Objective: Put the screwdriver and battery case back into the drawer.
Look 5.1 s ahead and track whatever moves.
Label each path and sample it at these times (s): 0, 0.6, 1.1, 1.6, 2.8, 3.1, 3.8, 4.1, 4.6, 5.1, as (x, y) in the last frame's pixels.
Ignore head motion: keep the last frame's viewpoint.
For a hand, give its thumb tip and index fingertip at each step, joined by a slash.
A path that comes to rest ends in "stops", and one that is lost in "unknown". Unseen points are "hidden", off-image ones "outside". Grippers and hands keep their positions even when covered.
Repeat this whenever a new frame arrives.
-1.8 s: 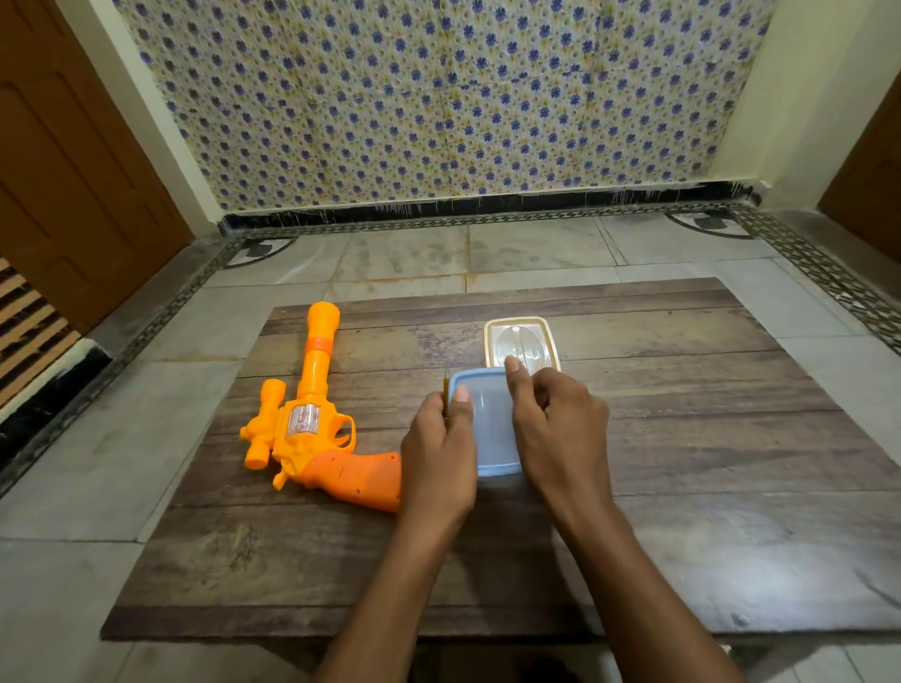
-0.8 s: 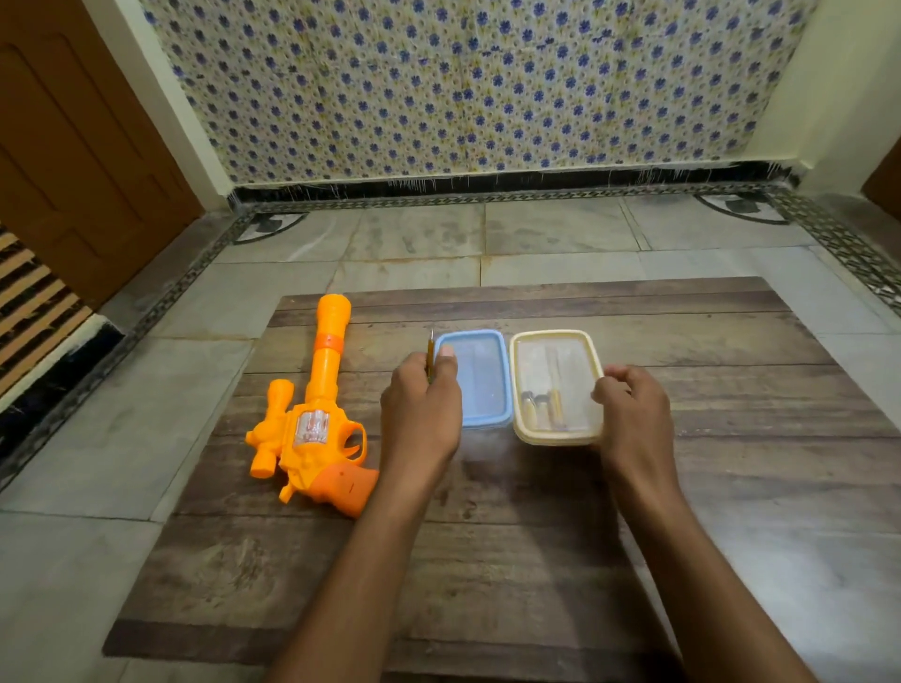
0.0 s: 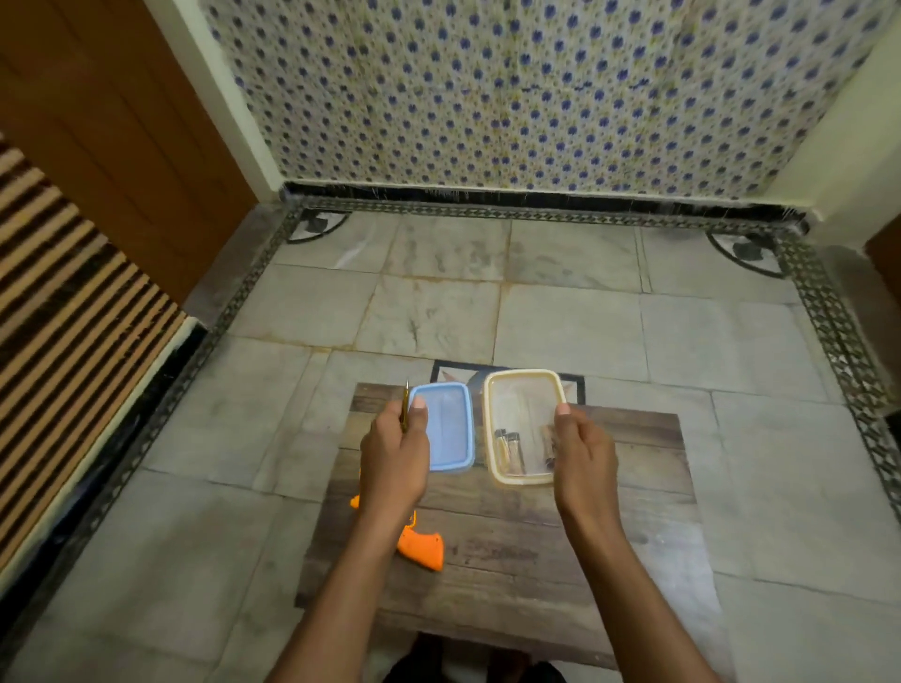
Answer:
small blue plastic container: (442, 427) (144, 484) outside outside outside outside outside stops
cream plastic case with batteries: (527, 427) (215, 435) outside outside outside outside outside outside outside outside
yellow screwdriver: (405, 406) (37, 492) outside outside outside outside outside outside outside outside
left hand: (416, 399)/(416, 432) (62, 469)/(99, 486) outside outside outside outside outside outside outside outside
right hand: (567, 406)/(539, 432) (261, 386)/(240, 432) outside outside outside outside outside outside outside outside

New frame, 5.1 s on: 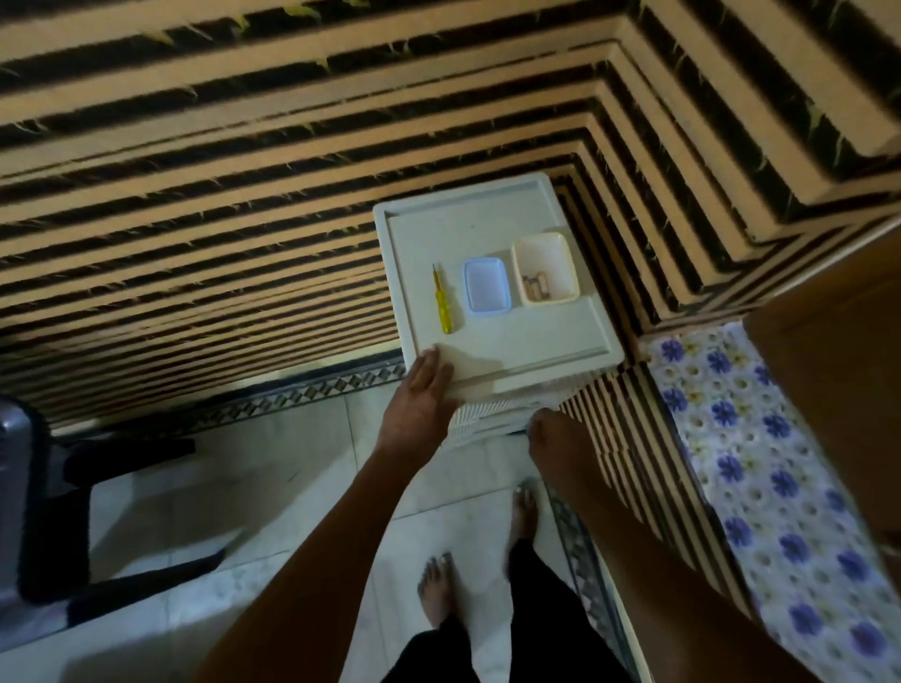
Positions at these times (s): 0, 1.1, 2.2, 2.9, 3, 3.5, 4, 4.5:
small blue plastic container: (486, 284) (486, 284) (486, 284) (493, 284) (494, 285) (520, 340) (540, 464) (499, 406)
cream plastic case with batteries: (545, 269) (545, 269) (545, 269) (544, 272) (545, 275) (600, 356) (595, 445) (540, 405)
ribbed white cabinet flap with orange handle: (510, 400) (522, 432) (518, 394) stops
left hand: (456, 406)/(446, 364) (454, 403)/(449, 370) (456, 407)/(452, 371) (483, 290)/(472, 262) (484, 292)/(475, 261) (510, 342)/(498, 311) (528, 462)/(519, 453) (487, 391)/(488, 392)
right hand: (534, 427)/(534, 436) (551, 516)/(542, 489) (531, 400)/(545, 395) (566, 276)/(570, 282) (568, 283)/(569, 287) (634, 378)/(635, 371) (631, 470)/(629, 460) (563, 418)/(557, 414)

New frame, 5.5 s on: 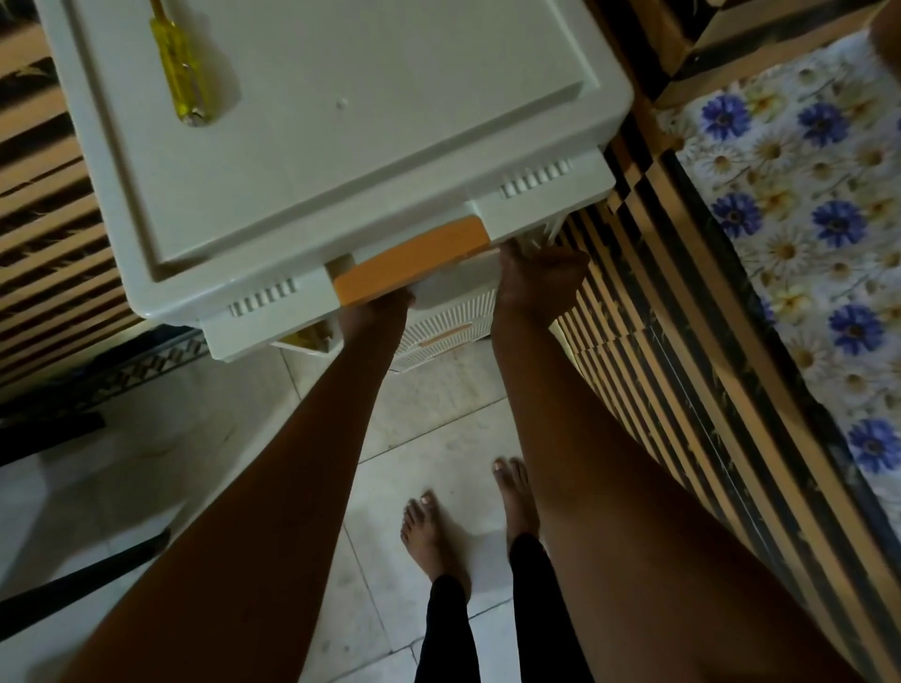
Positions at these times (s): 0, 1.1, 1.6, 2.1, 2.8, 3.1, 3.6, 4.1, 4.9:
yellow screwdriver: (176, 56) (179, 37) (250, 131) (384, 378) hidden hidden hidden hidden hidden
ribbed white cabinet flap with orange handle: (410, 255) (410, 255) (410, 255) (410, 255) (410, 255) (410, 255) (409, 258) (416, 268) (458, 315)
right hand: (494, 239)/(536, 252) (442, 129)/(438, 109) (438, 150)/(443, 102) (445, 176)/(441, 109) (449, 181)/(440, 119) (451, 195)/(445, 130) (457, 291)/(430, 238) (450, 316)/(436, 272) (514, 493)/(495, 410)

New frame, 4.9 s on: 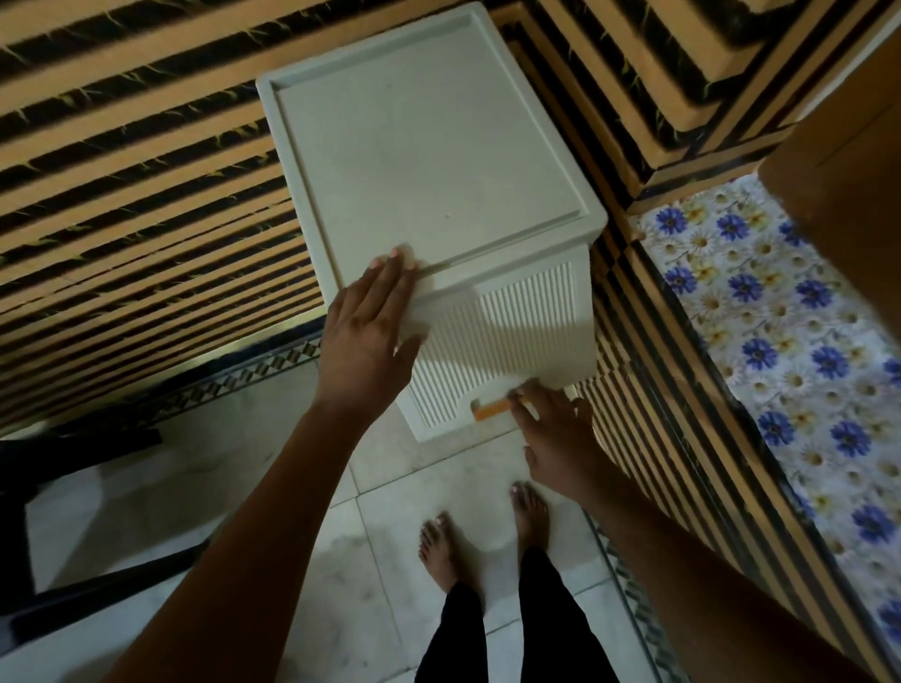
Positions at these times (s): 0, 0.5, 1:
ribbed white cabinet flap with orange handle: (496, 342) (479, 317) (478, 315)
left hand: (421, 331)/(403, 263) (405, 311)/(398, 265) (384, 315)/(384, 271)
right hand: (535, 467)/(522, 407) (470, 360)/(516, 325) (433, 342)/(519, 314)

